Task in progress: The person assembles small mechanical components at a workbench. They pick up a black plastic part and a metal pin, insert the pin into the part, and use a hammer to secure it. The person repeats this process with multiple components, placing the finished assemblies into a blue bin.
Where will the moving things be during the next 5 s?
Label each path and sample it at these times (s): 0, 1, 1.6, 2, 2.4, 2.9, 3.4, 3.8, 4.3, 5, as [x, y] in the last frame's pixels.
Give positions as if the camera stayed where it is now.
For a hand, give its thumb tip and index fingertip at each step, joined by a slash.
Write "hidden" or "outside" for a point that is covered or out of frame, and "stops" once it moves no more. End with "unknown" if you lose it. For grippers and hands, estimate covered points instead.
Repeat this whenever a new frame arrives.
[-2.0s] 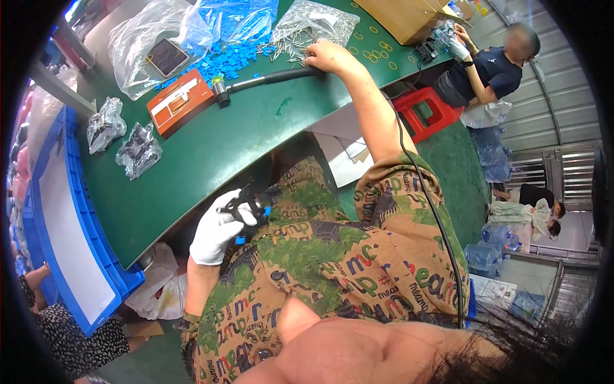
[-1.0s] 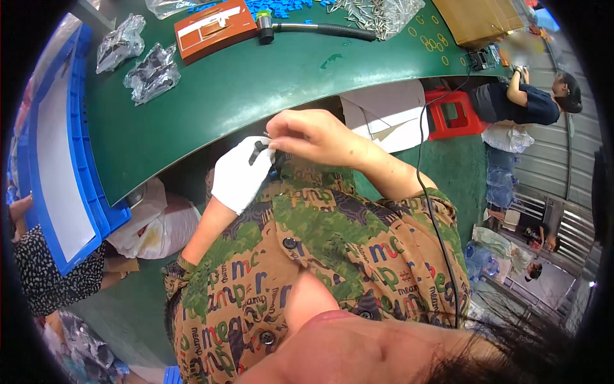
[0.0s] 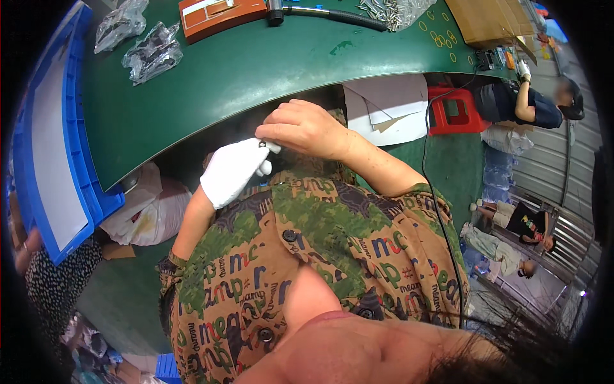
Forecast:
black four-armed bracket with blue caps: [274, 161] [274, 165] [274, 166] [278, 165] [283, 168] [282, 170] [287, 173] [282, 172] [252, 140] [270, 137]
small blue plastic cap: hidden hidden hidden hidden [281, 128] [280, 149] [280, 141] [281, 134] [282, 125] [300, 120]
metal pin: [262, 143] [266, 142] [270, 143] [272, 142] [275, 148] hidden hidden hidden hidden hidden
left hand: [263, 152]/[273, 152] [264, 153]/[273, 154] [271, 151]/[281, 156] [274, 151]/[283, 156] [276, 153]/[284, 162] [278, 157]/[278, 168] [283, 168]/[278, 168] [278, 161]/[283, 169] [238, 149]/[249, 116] [248, 117]/[266, 110]
right hand: [274, 138]/[262, 133] [273, 138]/[269, 131] [310, 6]/[331, 6] outside/[326, 1] [289, 126]/[289, 121] [286, 148]/[287, 143] [287, 161]/[294, 152] [277, 160]/[300, 164] [371, 5]/[371, 3] [376, 8]/[381, 6]

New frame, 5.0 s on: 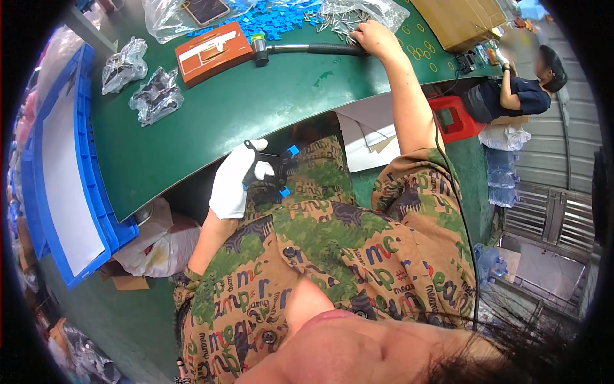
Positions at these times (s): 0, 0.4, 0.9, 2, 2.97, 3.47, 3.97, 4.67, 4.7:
black four-armed bracket with blue caps: [268, 169] [268, 173] [271, 174] [273, 174] [272, 182] [275, 191] [277, 196] stops
metal pin: hidden hidden hidden [269, 153] [264, 159] [263, 169] [266, 174] stops
left hand: [247, 152]/[262, 144] [250, 155]/[265, 149] [255, 157]/[269, 151] [264, 161]/[270, 161] [261, 173]/[266, 165] [263, 178]/[270, 177] [267, 182]/[277, 182] [273, 181]/[281, 189] [273, 181]/[281, 189]
right hand: [352, 33]/[358, 30] [353, 32]/[357, 32] [354, 25]/[352, 22] [273, 158]/[266, 148] [261, 171]/[263, 157] [276, 167]/[262, 162] [272, 174]/[267, 167] [325, 35]/[323, 32] [323, 32]/[321, 29]

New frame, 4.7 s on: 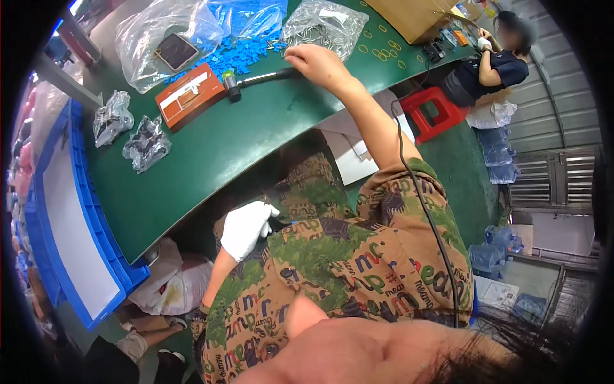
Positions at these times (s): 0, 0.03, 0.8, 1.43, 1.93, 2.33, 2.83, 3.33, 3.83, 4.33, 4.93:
left hand: [266, 208]/[275, 214] [266, 208]/[275, 214] [265, 206]/[273, 213] [267, 206]/[274, 213] [266, 206]/[274, 213] [266, 206]/[274, 213] [270, 209]/[277, 215] [274, 212]/[277, 215] [275, 210]/[278, 215] [274, 211]/[278, 218] [278, 218]/[281, 220]
right hand: [289, 60]/[288, 56] [287, 57]/[286, 53] [275, 61]/[274, 60] [270, 62]/[269, 58] [271, 58]/[273, 54] [270, 54]/[267, 51] [267, 66]/[269, 61] [263, 67]/[270, 65] [279, 201]/[280, 197] [280, 203]/[283, 200] [276, 210]/[292, 206]

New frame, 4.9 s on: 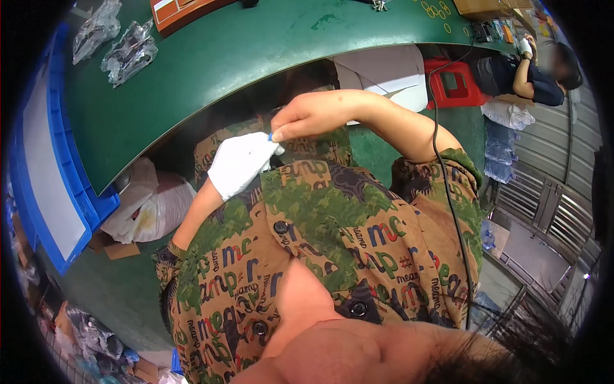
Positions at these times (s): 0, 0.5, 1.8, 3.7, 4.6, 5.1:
black four-armed bracket with blue caps: [274, 160] [167, 61] outside [159, 6] outside outside
hammer with yellow-green tip: [249, 3] [249, 3] outside outside outside hidden
left hand: [273, 149]/[275, 151] [157, 75]/[166, 48] outside [163, 7]/outside [178, 2]/outside outside
right hand: [274, 140]/[292, 138] outside outside outside outside unknown

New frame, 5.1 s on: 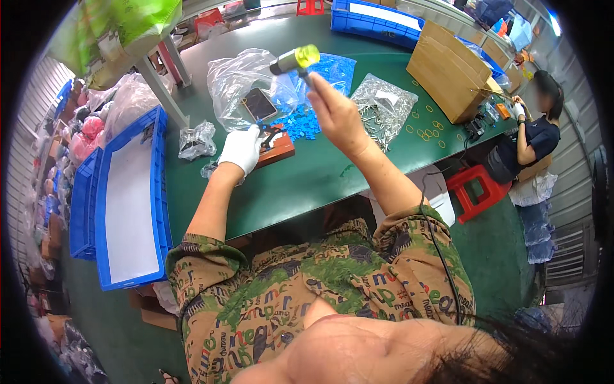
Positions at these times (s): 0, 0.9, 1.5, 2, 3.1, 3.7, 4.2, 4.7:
black four-armed bracket with blue caps: [268, 137] [186, 172] stops
hammer with yellow-green tip: [313, 86] [320, 173] [330, 171] stops
black four-armed bracket: [225, 173] [225, 173] [225, 173] [218, 167] [265, 172] [253, 160] [242, 158] [283, 165]
small clear plastic bag: [209, 170] [209, 170] [209, 170] [214, 167] [278, 124] [232, 88] hidden hidden
left hand: [259, 138]/[255, 134] [183, 167]/[175, 164] [199, 167]/[198, 171] [204, 163]/[207, 160] [255, 175]/[262, 160] [248, 156]/[256, 153] [233, 153]/[242, 145] [272, 149]/[285, 147]
right hand: [310, 95]/[310, 77] [320, 177]/[317, 167] [281, 179]/[276, 173] [268, 183]/[262, 178] [306, 109]/[303, 112] [253, 114]/[254, 111] [263, 114]/[259, 105] [373, 138]/[371, 133]

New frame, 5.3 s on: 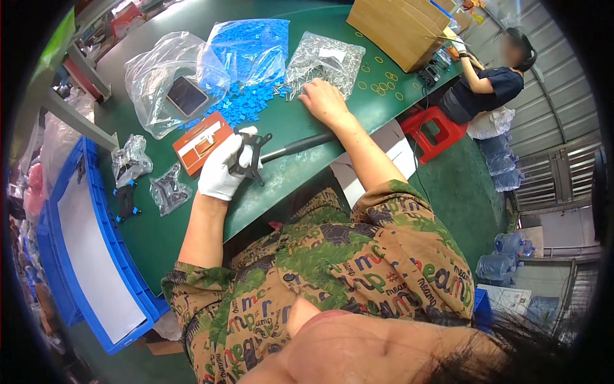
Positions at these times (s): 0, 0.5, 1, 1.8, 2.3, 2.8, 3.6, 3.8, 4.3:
black four-armed bracket: [249, 156] [253, 150] [254, 156] [267, 168] [268, 230] [275, 242] stops
metal pin: hidden [282, 93] [242, 135] [255, 187] [262, 213] [267, 227] [275, 227] stops
left hand: [232, 134]/[251, 131] [242, 139]/[251, 130] [249, 147]/[254, 139] [263, 161]/[268, 164] [263, 221]/[269, 218] [269, 232]/[277, 234] [278, 235]/[281, 238] stops
right hand: [302, 97]/[308, 91] [286, 94]/[283, 89] [248, 147]/[248, 141] [259, 156]/[266, 146] [272, 210]/[261, 205] [274, 222]/[265, 220] [267, 114]/[264, 110] [250, 112]/[248, 109] [266, 119]/[264, 115]

